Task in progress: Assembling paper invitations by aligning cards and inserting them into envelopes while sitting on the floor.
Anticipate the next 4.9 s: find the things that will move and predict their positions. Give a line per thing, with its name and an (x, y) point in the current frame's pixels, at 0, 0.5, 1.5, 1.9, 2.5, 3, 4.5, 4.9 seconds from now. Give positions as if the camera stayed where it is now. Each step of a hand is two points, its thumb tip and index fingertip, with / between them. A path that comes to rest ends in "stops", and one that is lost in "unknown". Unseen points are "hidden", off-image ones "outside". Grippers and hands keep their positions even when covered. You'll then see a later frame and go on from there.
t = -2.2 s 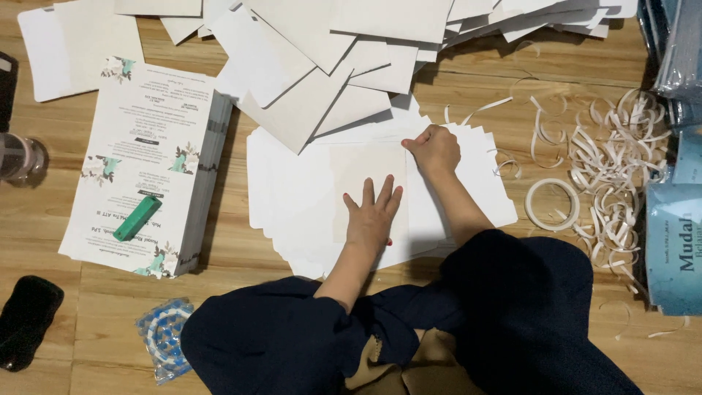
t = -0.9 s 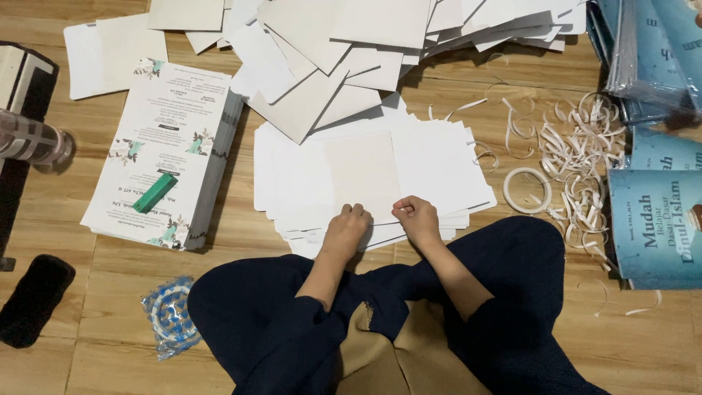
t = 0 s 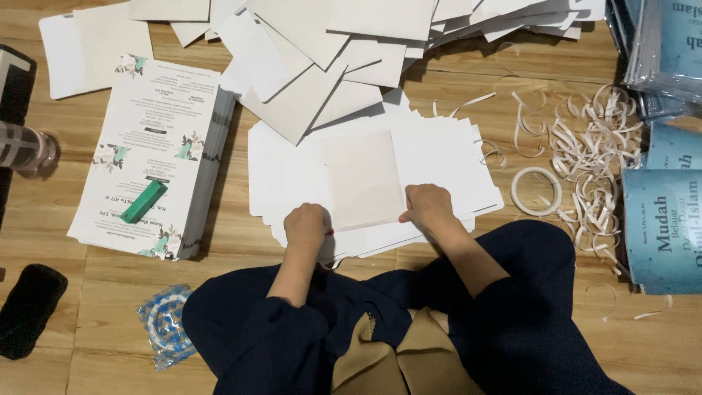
cream and white paper envelope: (349, 181) (353, 195) (375, 178) (374, 178) (374, 180) (376, 184) (373, 178) (387, 187)
left hand: (320, 229)/(319, 224) (383, 224)/(385, 224) (363, 230)/(367, 220) (376, 222)/(367, 223) (379, 222)/(369, 223) (343, 232)/(331, 226) (339, 210)/(332, 209) (366, 186)/(337, 145)
right hand: (404, 216)/(411, 209) (421, 190)/(435, 167) (379, 222)/(384, 224) (392, 218)/(396, 218) (407, 216)/(408, 215) (405, 217)/(409, 216) (425, 215)/(428, 210) (433, 156)/(432, 145)

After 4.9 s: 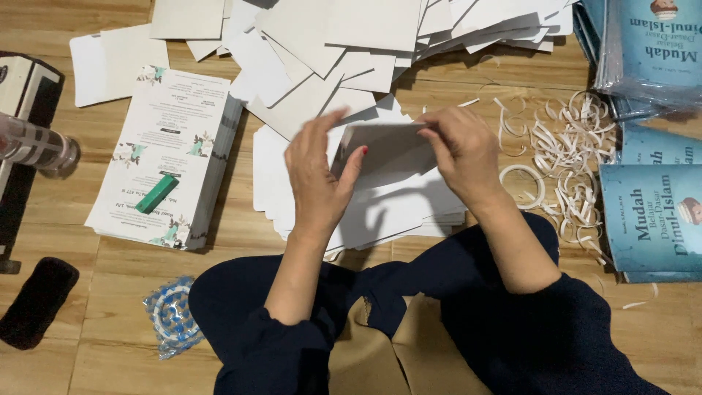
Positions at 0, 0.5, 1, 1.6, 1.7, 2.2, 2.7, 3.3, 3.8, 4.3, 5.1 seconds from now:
cream and white paper envelope: (384, 151) (371, 182) (365, 188) (367, 194) (372, 194) stops
white tape backing strip: hidden hidden hidden hidden hidden (387, 231) (388, 231) (446, 197) hidden hidden hidden
left hand: (367, 146)/(344, 110) (357, 205)/(356, 201) (288, 211)/(244, 182) (372, 232)/(369, 164) (372, 233)/(368, 165) (369, 234)/(365, 167) (370, 233)/(364, 169) (369, 234)/(365, 168) (376, 235)/(365, 169) stops
right hand: (421, 129)/(420, 122) (372, 197)/(407, 160) (438, 185)/(441, 172) (428, 196)/(440, 179) (428, 196)/(444, 167) (392, 228)/(396, 229) (392, 228)/(398, 227) (456, 181)/(454, 184) (457, 172)/(457, 165) (379, 158)/(380, 162) (378, 155)/(379, 159)

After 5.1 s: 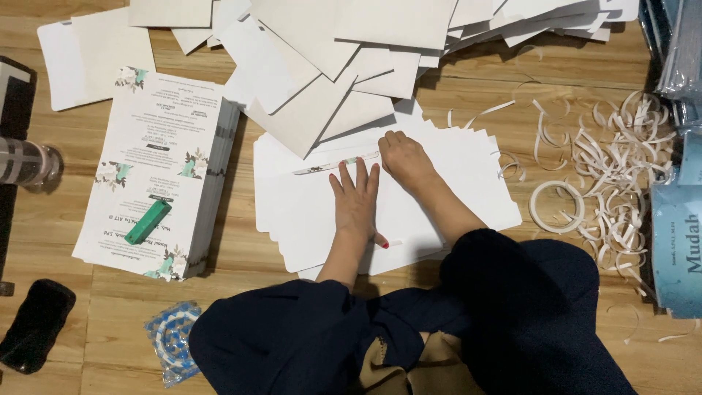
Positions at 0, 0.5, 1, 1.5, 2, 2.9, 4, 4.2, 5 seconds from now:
cream and white paper envelope: (382, 200) (385, 200) (385, 201) (373, 209) (352, 204) (339, 208) (340, 206) (337, 209) (324, 205)
white tape backing strip: (375, 155) (643, 155) hidden hidden hidden hidden hidden hidden hidden
left hand: (385, 246)/(373, 167) (382, 247)/(375, 164) (388, 247)/(377, 167) (392, 247)/(379, 166) (332, 213)/(339, 182) (328, 259)/(311, 185) (322, 256)/(313, 176) (316, 257)/(309, 178) (302, 258)/(312, 197)
right hand: (387, 148)/(388, 154) (647, 172)/(650, 162) (469, 180)/(464, 187) (408, 202)/(392, 179) (356, 192)/(370, 154) (352, 239)/(351, 193) (323, 230)/(321, 189) (329, 269)/(318, 231) (373, 297)/(387, 247)

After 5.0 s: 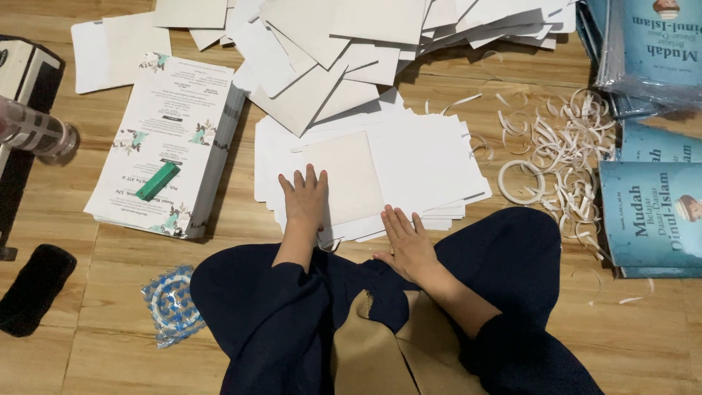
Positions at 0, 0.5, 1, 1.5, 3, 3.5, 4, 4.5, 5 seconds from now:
cream and white paper envelope: (332, 181) (326, 171) (339, 155) (330, 170) (362, 76) (357, 15) (336, 21) stops
cream and white paper envelope: (395, 170) (395, 170) (395, 170) (395, 170) (353, 183) (353, 182) (352, 179) (355, 183) (357, 184)
left hand: (312, 225)/(323, 175) (323, 203)/(333, 163) (334, 208)/(317, 152) (345, 201)/(300, 160) (354, 185)/(347, 191) (352, 185)/(347, 192) (351, 186)/(342, 190) (354, 187)/(343, 196) (354, 190)/(344, 196)
right hand: (372, 255)/(384, 215) (354, 210)/(363, 177) (354, 166)/(367, 142) (367, 192)/(369, 190) (407, 123)/(427, 106) (437, 49)/(436, 43) (370, 184)/(381, 154) (371, 179)/(381, 154) (392, 212)/(385, 178)

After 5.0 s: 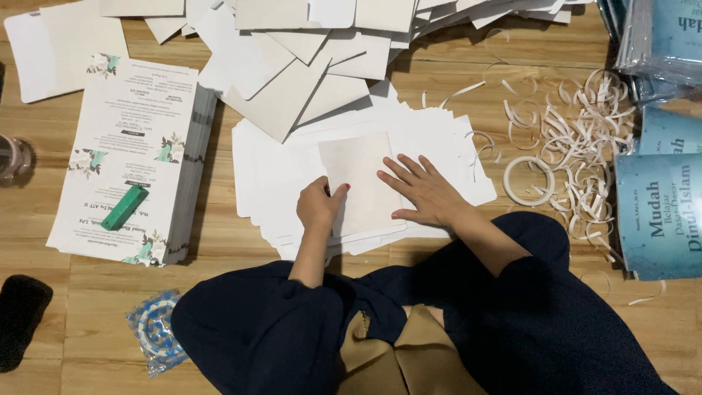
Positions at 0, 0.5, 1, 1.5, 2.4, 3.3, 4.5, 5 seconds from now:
cream and white paper envelope: (346, 188) (348, 189) (344, 185) (352, 186) (347, 180) (338, 181) (333, 179) (400, 237)
left hand: (343, 189)/(332, 196) (345, 195)/(332, 202) (366, 191)/(369, 136) (373, 199)/(388, 147) (373, 191)/(375, 152) (353, 217)/(354, 220) (309, 232)/(308, 201) (362, 231)/(365, 228)
right hand: (390, 216)/(380, 174) (394, 226)/(382, 178) (399, 217)/(386, 178) (399, 209)/(411, 200) (400, 164)/(407, 164) (398, 205)/(396, 201) (410, 197)/(413, 185) (431, 194)/(445, 159)

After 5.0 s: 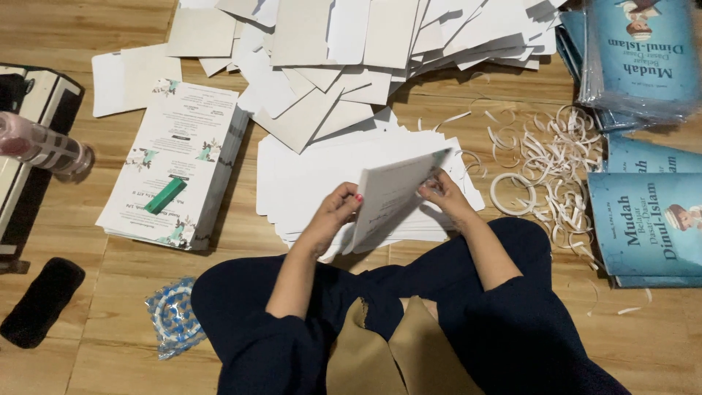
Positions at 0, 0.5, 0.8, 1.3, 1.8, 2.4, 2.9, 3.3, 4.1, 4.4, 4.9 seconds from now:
cream and white paper envelope: (389, 201) (370, 155) (366, 176) (367, 177) (368, 181) (366, 174) (366, 138) (355, 179) (356, 188) (361, 186) (365, 195)
left hand: (361, 194)/(363, 195) (363, 206)/(358, 172) (362, 226)/(359, 216) (364, 217)/(362, 217) (341, 225)/(334, 221) (345, 208)/(332, 206) (321, 161)/(241, 130) (335, 204)/(342, 199) (335, 213)/(341, 211) (300, 211)/(264, 187) (368, 231)/(367, 168)
right hand: (418, 189)/(430, 169) (375, 185)/(374, 186) (375, 213)/(380, 213) (377, 211)/(381, 214) (402, 208)/(411, 199) (414, 202)/(405, 195) (429, 126)/(422, 117) (357, 197)/(383, 172) (384, 199)/(379, 181) (432, 194)/(432, 178) (426, 202)/(429, 181)

